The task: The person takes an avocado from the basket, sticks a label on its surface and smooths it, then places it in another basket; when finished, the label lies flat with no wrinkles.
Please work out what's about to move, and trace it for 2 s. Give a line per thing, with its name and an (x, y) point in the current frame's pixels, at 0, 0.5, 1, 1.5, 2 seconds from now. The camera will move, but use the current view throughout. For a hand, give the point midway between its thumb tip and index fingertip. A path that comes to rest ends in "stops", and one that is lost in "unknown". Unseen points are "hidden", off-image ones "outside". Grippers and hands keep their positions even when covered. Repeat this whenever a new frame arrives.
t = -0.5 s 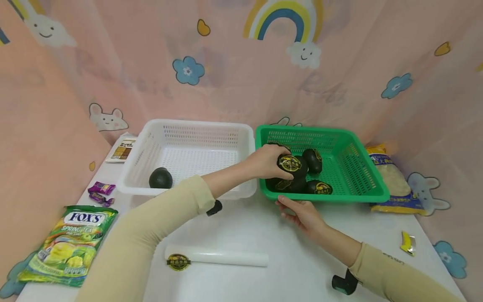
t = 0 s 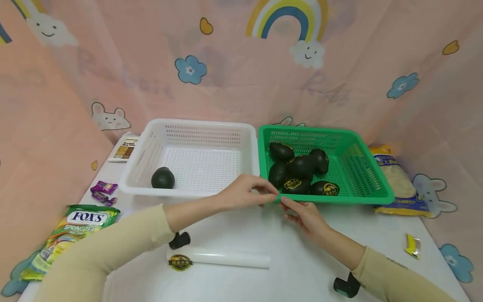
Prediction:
dark green avocado: (163, 179) (163, 179) (163, 179) (160, 181) (192, 163)
left hand: (277, 198) (197, 200) (193, 200) stops
right hand: (282, 200) (250, 207) (180, 156) (162, 181) (194, 166)

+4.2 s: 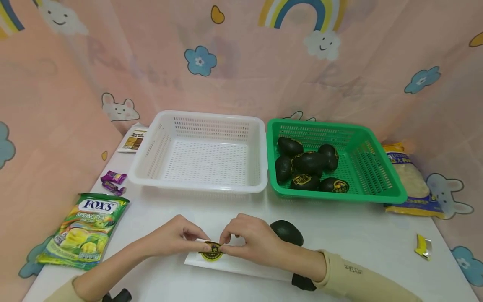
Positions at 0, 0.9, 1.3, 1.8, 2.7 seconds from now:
black and gold label sticker: (211, 251) (241, 230) (278, 231) (284, 232) (282, 226)
curled white label backing sheet: (238, 263) (245, 273) stops
left hand: (210, 250) (227, 239) (270, 235) (276, 237) (279, 228)
right hand: (222, 249) (252, 229) (287, 228) (296, 228) (289, 228)

